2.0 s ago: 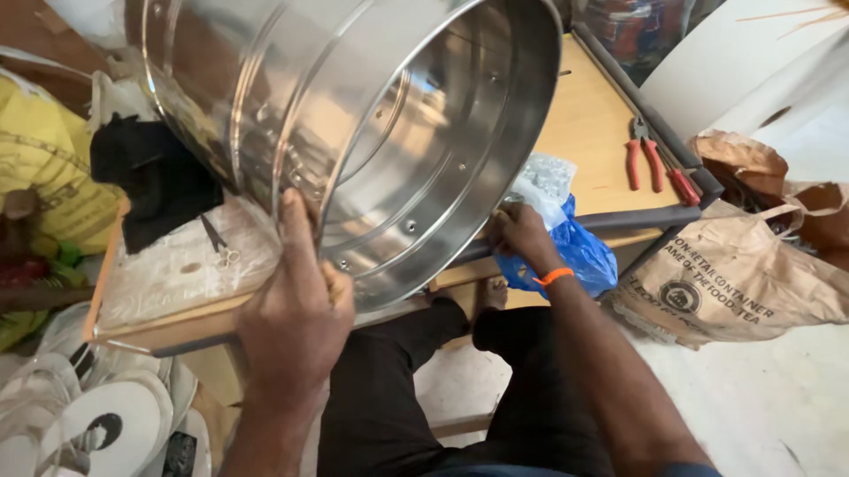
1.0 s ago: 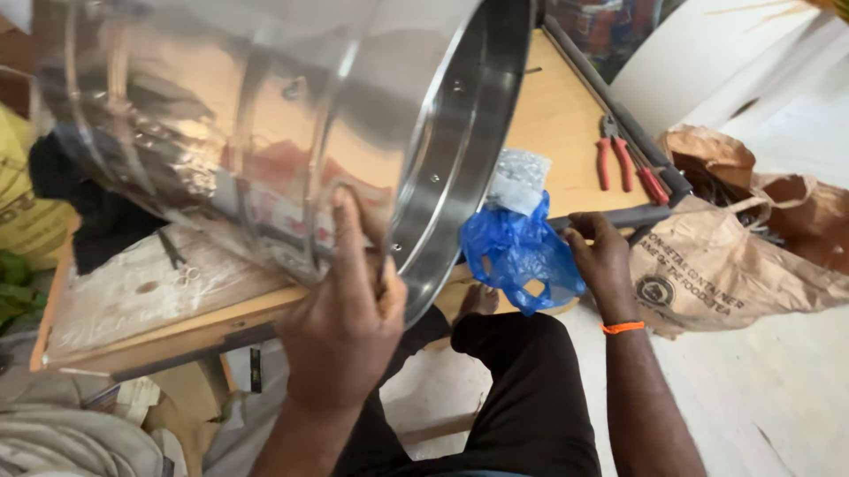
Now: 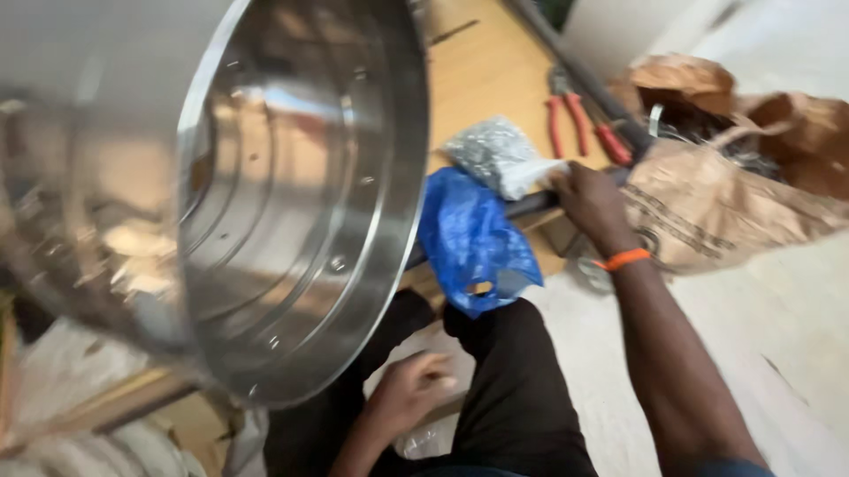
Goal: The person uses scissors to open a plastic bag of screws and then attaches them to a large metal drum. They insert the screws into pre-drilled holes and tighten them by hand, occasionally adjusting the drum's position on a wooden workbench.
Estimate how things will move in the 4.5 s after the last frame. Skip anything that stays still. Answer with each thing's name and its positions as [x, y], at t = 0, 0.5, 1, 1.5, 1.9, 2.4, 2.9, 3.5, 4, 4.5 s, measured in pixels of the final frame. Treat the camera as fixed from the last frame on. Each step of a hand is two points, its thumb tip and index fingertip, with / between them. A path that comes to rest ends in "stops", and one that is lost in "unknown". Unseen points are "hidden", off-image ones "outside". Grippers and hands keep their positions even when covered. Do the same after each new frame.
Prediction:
large shiny metal drum: [199, 172] [199, 172] [268, 96] [235, 158] stops
clear plastic bag of screws: [497, 155] [475, 159] [475, 159] [475, 159] [475, 159] [475, 159] [514, 133] [511, 119] [497, 113] [501, 107]
metal scissors: [102, 316] [102, 316] [94, 317] [147, 415] [461, 348] [563, 315] [562, 312] [500, 216] [481, 177] [482, 152]
left hand: [451, 382]/[444, 355] [264, 360]/[267, 346] [118, 320]/[97, 331] [166, 417]/[175, 417] [462, 335]/[470, 343] [502, 245]/[495, 204] [509, 140]/[486, 146] [519, 103]/[502, 119] [488, 89]/[470, 115] [491, 88]/[477, 112]
right hand: [551, 178]/[565, 181] [407, 314]/[394, 251] [340, 305]/[367, 300] [352, 356]/[350, 310] [445, 394]/[434, 369] [547, 331]/[532, 327] [537, 337]/[539, 304] [507, 260]/[468, 230] [491, 222]/[452, 201] [472, 189]/[454, 170]

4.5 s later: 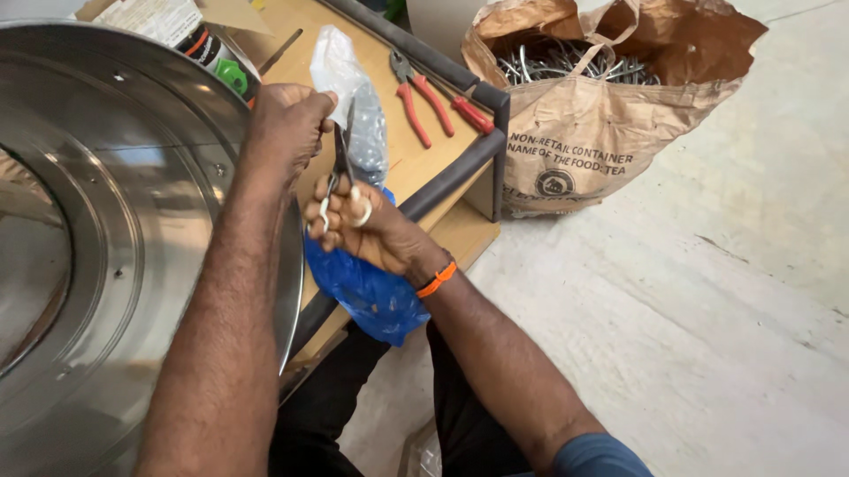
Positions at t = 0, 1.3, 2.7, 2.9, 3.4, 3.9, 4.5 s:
blue plastic bag: [367, 281] [367, 281] [367, 281] [367, 281] [367, 281] [367, 281] [349, 271]
clear plastic bag of screws: [353, 113] [411, 131] [422, 143] [411, 144] [406, 152] [412, 151] [409, 161]
metal scissors: [341, 170] [393, 150] [490, 131] [490, 109] [393, 97] [380, 102] [380, 102]
left hand: [330, 98]/[327, 127] [377, 93]/[372, 118] [375, 110]/[377, 83] [429, 156]/[466, 128] [412, 197]/[402, 190] [448, 148]/[429, 137] [408, 255]/[397, 216]
right hand: [344, 212]/[324, 195] [399, 173]/[377, 159] [507, 161]/[493, 120] [509, 130]/[506, 97] [398, 95]/[402, 86] [483, 142]/[471, 144] [441, 172]/[436, 142]

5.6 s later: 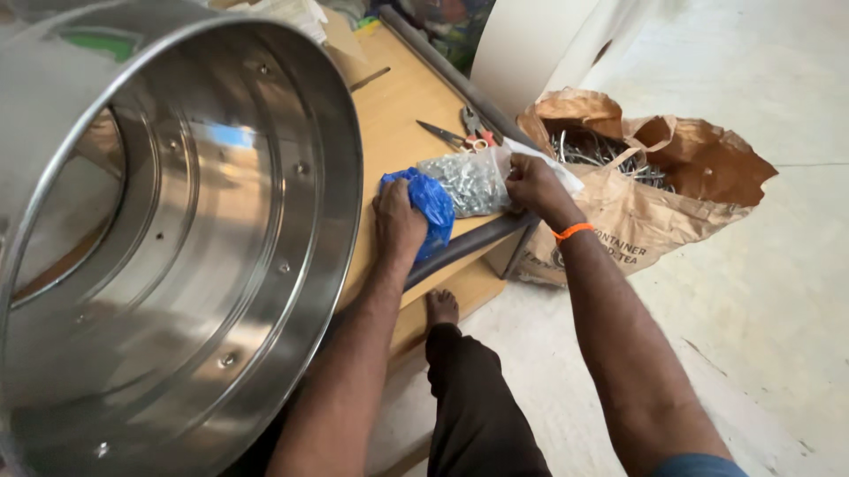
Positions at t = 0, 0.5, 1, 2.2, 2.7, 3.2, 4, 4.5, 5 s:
small metal screw: hidden [537, 151] [416, 363] outside outside outside outside outside [328, 467]
left hand: [417, 196]/[411, 180] [416, 269]/[406, 232] [401, 409]/[390, 383] outside outside outside outside outside outside
right hand: [510, 184]/[506, 177] [538, 156]/[531, 142] [417, 370]/[420, 361] outside outside outside/[275, 471] [338, 453]/[322, 442] [346, 439]/[341, 443] [368, 438]/[353, 431]

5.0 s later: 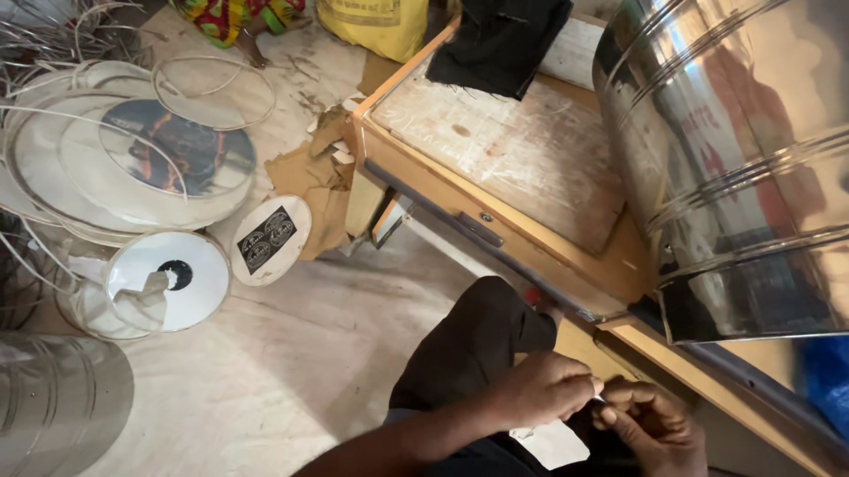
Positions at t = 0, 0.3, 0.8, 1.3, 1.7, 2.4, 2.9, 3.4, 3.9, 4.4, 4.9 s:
large shiny metal drum: [749, 159] [749, 159] [749, 159] [749, 159] [749, 159] [749, 159] [749, 159] [749, 159] [848, 169] [821, 176] [786, 158]
small metal screw: [597, 396] [601, 404] [595, 410] [581, 404] [574, 398] [614, 419] [617, 425] [607, 412] [533, 328] [479, 335] [496, 357]
left hand: [602, 386]/[585, 409] [602, 410]/[576, 396] [599, 405]/[590, 400] [587, 390]/[558, 428] [577, 383]/[554, 416] [616, 412]/[585, 431] [605, 408]/[577, 435] [611, 395]/[584, 419] [530, 323]/[529, 352] [480, 339]/[488, 349] [494, 354]/[496, 366]
right hand: [610, 416]/[611, 400] [613, 418]/[615, 393] [605, 418]/[606, 402] [601, 416]/[602, 398] [586, 413]/[588, 398] [622, 427]/[627, 420] [633, 438]/[640, 434] [647, 442]/[659, 442] [711, 308]/[738, 326] [764, 328]/[773, 309] [747, 355]/[750, 354]

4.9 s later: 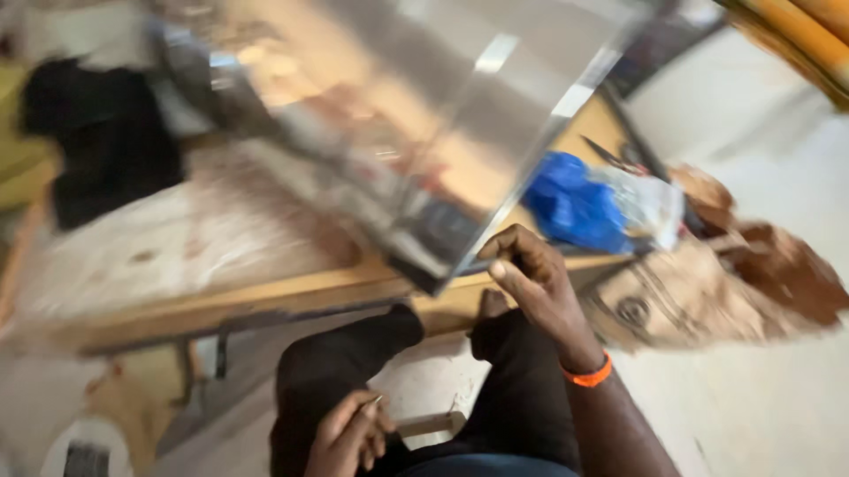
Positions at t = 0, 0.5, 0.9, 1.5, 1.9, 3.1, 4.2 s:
blue plastic bag: [573, 203] [568, 213] [559, 204] [565, 211] [619, 210] [595, 233] [598, 222]
small metal screw: [374, 401] [361, 424] hidden hidden hidden [414, 414] [408, 397]
left hand: [368, 403]/[382, 405] [362, 415]/[374, 422] [369, 427]/[380, 437] [560, 279]/[561, 261] [549, 239]/[547, 220] [416, 423]/[424, 411] [407, 401]/[409, 378]
right hand: [498, 266]/[500, 262] [595, 252]/[596, 259] [562, 239]/[575, 224] [570, 221]/[581, 194] [727, 231]/[748, 227] [598, 189]/[596, 184] [621, 209]/[617, 226]

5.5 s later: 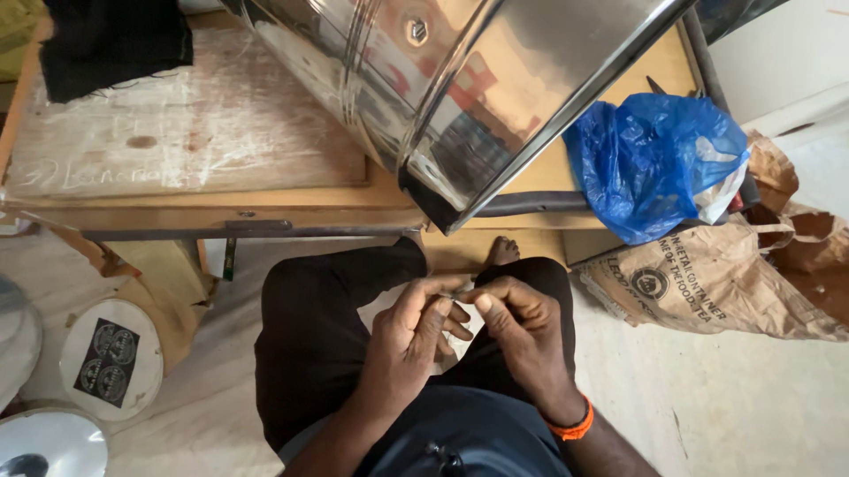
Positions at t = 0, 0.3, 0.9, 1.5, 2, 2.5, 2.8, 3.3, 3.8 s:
large shiny metal drum: [464, 73] [464, 73] [464, 73] [464, 73] [464, 73] outside outside outside outside
small metal screw: [448, 297] [453, 301] [451, 313] [378, 214] [384, 153] [421, 57] [420, 44] [433, 43] [428, 41]
flat metal washer: [464, 290] [462, 297] [444, 314] [371, 216] [377, 155] [431, 56] [428, 46] stops
left hand: [446, 299]/[456, 284] [448, 306]/[457, 286] [430, 304]/[439, 294] [349, 221]/[365, 220] [357, 166]/[372, 156] [406, 73]/[405, 55] [408, 56]/[391, 39] [430, 55]/[422, 37] [423, 56]/[411, 38]
right hand: [478, 299]/[469, 299] [471, 301]/[467, 292] [455, 321]/[456, 309] [517, 267]/[505, 254] [542, 167]/[537, 157] [531, 61]/[526, 34] [503, 86]/[497, 67] [485, 94]/[480, 75] [492, 99]/[488, 94]

